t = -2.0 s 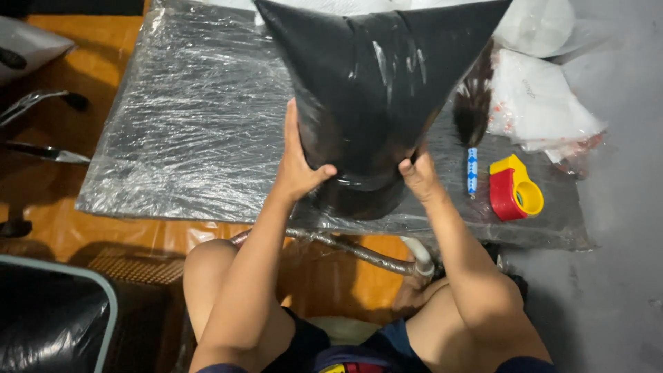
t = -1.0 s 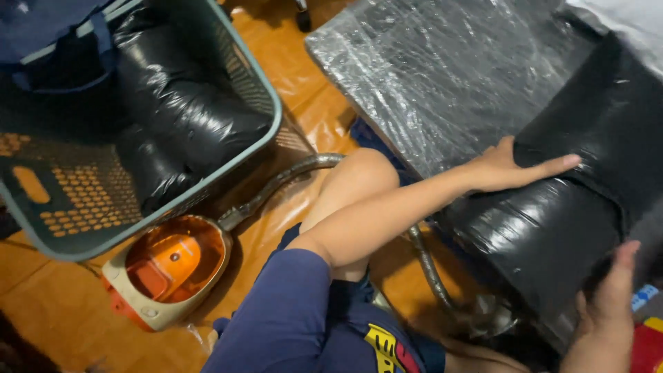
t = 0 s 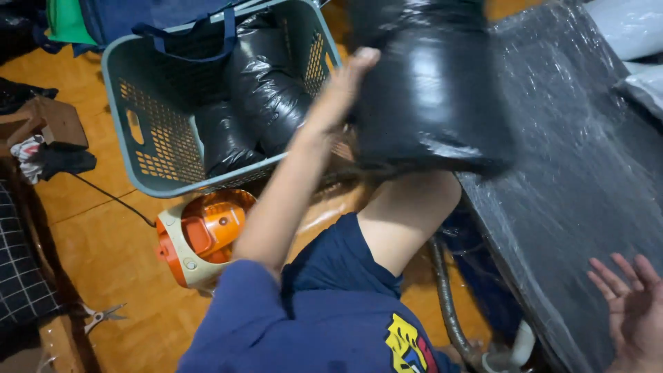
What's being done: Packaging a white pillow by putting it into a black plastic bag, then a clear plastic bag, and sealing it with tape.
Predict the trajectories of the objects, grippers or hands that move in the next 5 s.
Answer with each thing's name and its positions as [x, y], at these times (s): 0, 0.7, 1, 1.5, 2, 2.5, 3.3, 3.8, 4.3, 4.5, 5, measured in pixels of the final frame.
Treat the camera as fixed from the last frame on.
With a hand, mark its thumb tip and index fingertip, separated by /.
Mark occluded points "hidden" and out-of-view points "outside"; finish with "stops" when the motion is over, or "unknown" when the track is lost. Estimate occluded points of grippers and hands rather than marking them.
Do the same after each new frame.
black plastic-wrapped pillow package: [427, 67] [197, 121] [196, 122] [196, 122] hidden hidden hidden hidden hidden hidden hidden
left hand: [360, 61]/[379, 58] [177, 117]/[167, 122] [152, 102]/[147, 93] [263, 85]/[251, 67] [545, 261]/[547, 236] [555, 282]/[563, 258] [529, 281]/[546, 282] [549, 263]/[555, 262] [645, 231]/[624, 214] [645, 115]/[636, 99] [595, 187]/[549, 151]
right hand: [656, 277]/[639, 262] [601, 265]/[590, 257] [580, 269]/[575, 263] [542, 270]/[560, 259] [533, 282]/[548, 265] [616, 258]/[615, 250] unknown

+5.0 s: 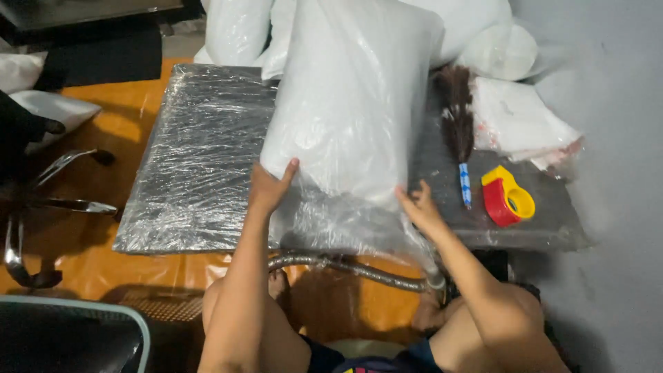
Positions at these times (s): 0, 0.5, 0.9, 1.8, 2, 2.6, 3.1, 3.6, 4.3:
white pillow in clear plastic bag: [352, 104] [372, 130] [363, 134] [354, 152] [350, 143] [354, 149] [350, 159] stops
left hand: [298, 161]/[265, 166] [320, 195]/[297, 202] [298, 206]/[282, 204] [295, 167]/[256, 145] [311, 172]/[264, 134] [369, 172]/[350, 136] [410, 212]/[385, 156] [402, 218]/[380, 158] [411, 222]/[420, 179]
right hand: [400, 188]/[425, 182] [416, 215]/[434, 212] [384, 217]/[418, 188] [420, 185]/[444, 158] [400, 203]/[406, 178] [433, 198]/[448, 176] [452, 212]/[458, 215] [439, 191]/[452, 190] [438, 205]/[442, 189]

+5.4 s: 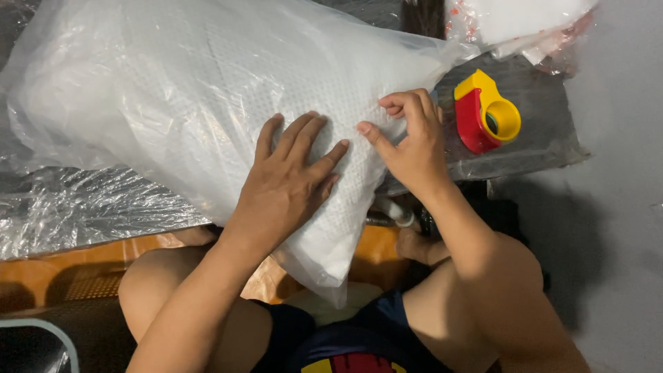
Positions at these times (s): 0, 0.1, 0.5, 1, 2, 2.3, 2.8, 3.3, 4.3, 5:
left hand: [334, 175]/[341, 140] [335, 173]/[341, 140] [336, 186]/[349, 139] [338, 184]/[349, 140] [333, 170]/[338, 129] [333, 171]/[338, 129] [334, 173]/[337, 131] [334, 173]/[337, 131] [336, 174]/[337, 131] [337, 199]/[360, 159]
right hand: [360, 129]/[383, 105] [362, 127]/[383, 104] [361, 128]/[381, 105] [360, 136]/[381, 102] [376, 154]/[361, 130] [383, 156]/[360, 137] [366, 175]/[351, 172] [373, 169]/[360, 173] [354, 158]/[365, 133] [386, 125]/[387, 95]

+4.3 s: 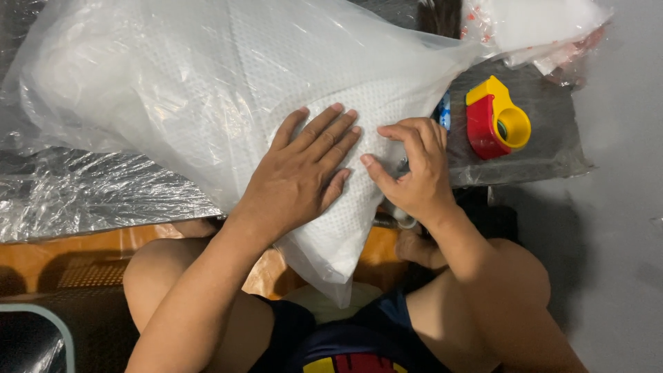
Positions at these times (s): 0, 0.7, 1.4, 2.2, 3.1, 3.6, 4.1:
white pillow in clear plastic bag: [236, 98] [241, 95] [247, 96] [249, 93] [227, 81] stops
red and yellow tape dispenser: [496, 119] [496, 119] [496, 119] [496, 119] [502, 101] [501, 116] [456, 166]
left hand: [351, 171]/[355, 127] [350, 196]/[377, 157] [359, 224]/[369, 154] [382, 165]/[361, 91] [324, 141]/[324, 105] [379, 188]/[383, 139] [390, 253]/[381, 148]
right hand: [367, 156]/[381, 131] [402, 124]/[406, 95] [413, 87]/[415, 53] [414, 103]/[414, 61] [497, 116]/[511, 111] [475, 165]/[486, 143] [425, 190]/[435, 173]

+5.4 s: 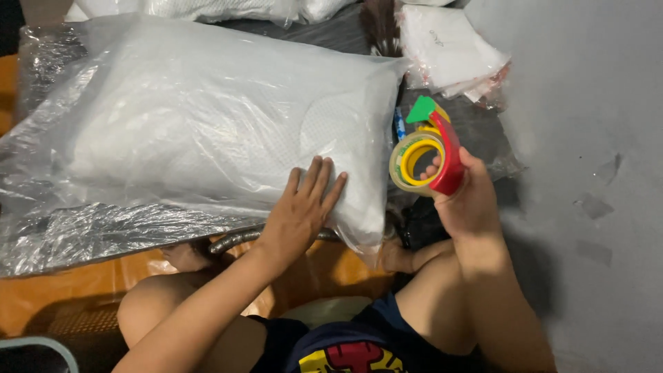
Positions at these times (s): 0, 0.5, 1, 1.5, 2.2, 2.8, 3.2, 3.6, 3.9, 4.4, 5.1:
white pillow in clear plastic bag: [228, 126] [225, 126] [225, 126] [232, 131] [227, 131] [225, 132] [224, 131] [225, 127] [222, 130] [225, 127] [240, 119]
red and yellow tape dispenser: [428, 151] [410, 140] [387, 139] [387, 146] [384, 146] [382, 150] [381, 153] [385, 163] [384, 189] [374, 200] [376, 207]
left hand: [319, 222]/[343, 175] [354, 100]/[372, 84] [362, 81]/[364, 77] [373, 110]/[367, 87] [370, 121]/[362, 93] [358, 119]/[363, 94] [352, 116]/[363, 96] [348, 127]/[361, 99] [353, 139]/[353, 105] [355, 137]/[354, 107] [377, 152]/[357, 159]
right hand: [468, 147]/[448, 154] [438, 125]/[422, 131] [411, 125]/[391, 128] [409, 133]/[392, 135] [407, 137]/[389, 138] [402, 133]/[390, 148] [403, 138]/[390, 152] [405, 150]/[394, 163] [412, 186]/[392, 189] [396, 205]/[378, 205] [396, 212]/[379, 207]

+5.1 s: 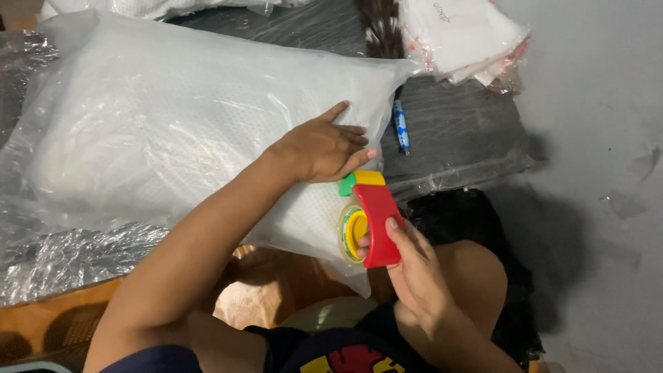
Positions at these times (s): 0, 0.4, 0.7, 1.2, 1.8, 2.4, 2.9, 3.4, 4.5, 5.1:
white pillow in clear plastic bag: [207, 130] [207, 128] [205, 129] [208, 133] [203, 133] [189, 141] [183, 148] [178, 155] [181, 156] [186, 157]
red and yellow tape dispenser: [370, 221] [374, 223] [377, 223] [371, 227] [375, 220] [390, 215] [410, 202] [413, 193] [402, 193] [403, 195]
left hand: [369, 157]/[350, 160] [359, 153]/[345, 158] [357, 159]/[346, 158] [363, 162]/[366, 143] [359, 143]/[357, 106] [335, 170]/[355, 160] [342, 193]/[353, 161] [348, 192]/[351, 157] [348, 191]/[353, 161] [350, 191]/[354, 164]
right hand: [392, 225]/[374, 217] [403, 224]/[380, 219] [406, 226]/[382, 217] [398, 227]/[374, 222] [404, 221]/[380, 210] [426, 195]/[399, 207] [449, 170]/[421, 190] [456, 167]/[425, 186] [448, 182]/[415, 183] [442, 177]/[419, 186]

